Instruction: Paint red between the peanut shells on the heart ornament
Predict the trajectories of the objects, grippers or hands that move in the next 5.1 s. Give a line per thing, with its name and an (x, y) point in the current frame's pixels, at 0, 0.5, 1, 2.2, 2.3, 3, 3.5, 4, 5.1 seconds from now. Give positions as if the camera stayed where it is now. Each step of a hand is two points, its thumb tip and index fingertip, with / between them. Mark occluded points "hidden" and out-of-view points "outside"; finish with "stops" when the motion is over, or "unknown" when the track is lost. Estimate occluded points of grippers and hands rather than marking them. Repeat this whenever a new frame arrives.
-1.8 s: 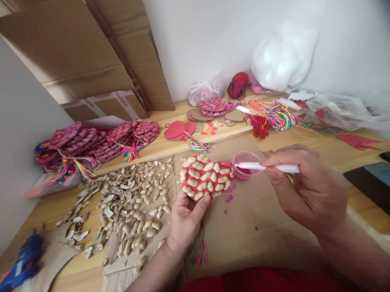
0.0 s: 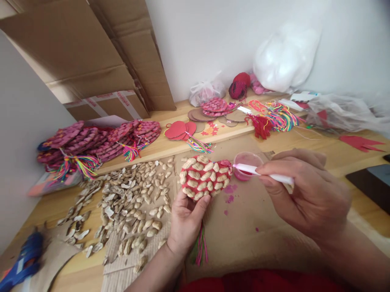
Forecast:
white paint pen with pink tip: (263, 173) (265, 169) (270, 167) (261, 169) (262, 167) (258, 167) (260, 166) (263, 167) (259, 168)
right hand: (261, 176)/(260, 174) (261, 172)/(261, 170) (265, 170)/(265, 166) (259, 170)/(259, 168) (260, 170)/(261, 167) (258, 170)/(259, 165) (259, 168)/(260, 166) (261, 170)/(262, 167) (257, 172)/(257, 169)

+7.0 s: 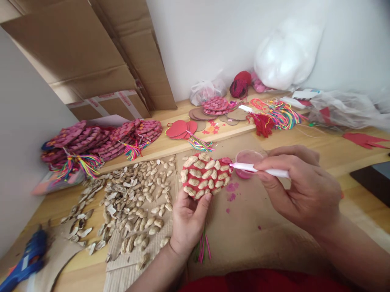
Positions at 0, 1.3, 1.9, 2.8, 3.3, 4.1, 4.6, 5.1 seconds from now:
white paint pen with pink tip: (260, 170) (263, 164) (261, 159) (270, 160) (271, 160) (275, 160) (278, 159) (276, 161)
right hand: (260, 171)/(258, 168) (265, 166)/(265, 161) (261, 159)/(263, 154) (269, 163)/(270, 159) (276, 160)/(273, 157) (280, 159)/(277, 157) stops

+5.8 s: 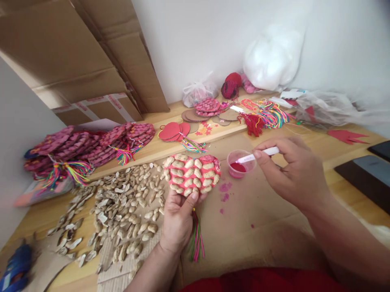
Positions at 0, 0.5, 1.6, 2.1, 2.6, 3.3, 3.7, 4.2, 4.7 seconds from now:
peanut-shell heart ornament with tassel: (191, 174) (195, 175) (199, 176) stops
white paint pen with pink tip: (258, 155) (248, 160) (272, 150) (268, 158) (268, 159) (264, 164) stops
left hand: (198, 190)/(187, 174) (199, 191)/(191, 175) (201, 192)/(192, 175) (201, 193)/(194, 176) (201, 193)/(193, 175) (201, 193)/(193, 179) (199, 193)/(192, 177) (200, 193)/(193, 178) (199, 191)/(192, 175)
right hand: (257, 152)/(258, 152) (244, 159)/(244, 159) (272, 148)/(271, 145) (274, 153)/(270, 153) (273, 155)/(269, 155) (264, 165)/(264, 163) (264, 165)/(263, 161) stops

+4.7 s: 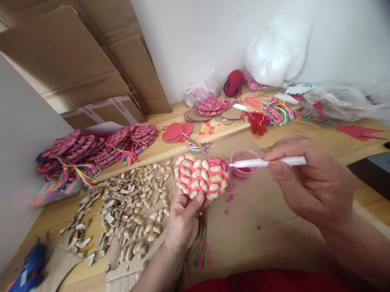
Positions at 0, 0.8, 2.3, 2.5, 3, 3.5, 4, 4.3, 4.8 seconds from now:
white paint pen with pink tip: (268, 162) (267, 163) (264, 165) (264, 161) (266, 166) (269, 166) (270, 163) (269, 166) (266, 171)
left hand: (203, 192)/(195, 175) (202, 192)/(195, 177) (202, 191)/(195, 177) (202, 191)/(194, 175) (203, 191)/(196, 177) (203, 193)/(198, 187) (208, 195)/(194, 174) stops
right hand: (267, 165)/(265, 160) (268, 167)/(265, 162) (266, 167)/(264, 162) (265, 167)/(263, 159) (268, 169)/(266, 163) (269, 169)/(268, 164) (271, 166)/(269, 162) (271, 168)/(270, 164) (267, 176)/(265, 172)

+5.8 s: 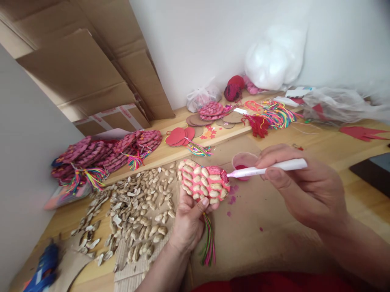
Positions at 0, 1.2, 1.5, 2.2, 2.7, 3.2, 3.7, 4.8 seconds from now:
white paint pen with pink tip: (267, 170) (268, 171) (269, 171) (270, 170) (271, 171) (272, 172) (266, 174) (271, 155)
left hand: (210, 197)/(194, 176) (209, 200)/(201, 184) (210, 201)/(203, 189) (209, 203)/(203, 196) (211, 204)/(206, 186) (210, 204)/(203, 202) (209, 202)/(203, 194) (206, 195)/(196, 180)
right hand: (266, 170)/(261, 168) (267, 177)/(262, 171) (270, 174)/(263, 169) (271, 175)/(265, 170) (270, 175)/(264, 170) (272, 177)/(266, 172) (264, 180)/(259, 175) (268, 155)/(266, 150)

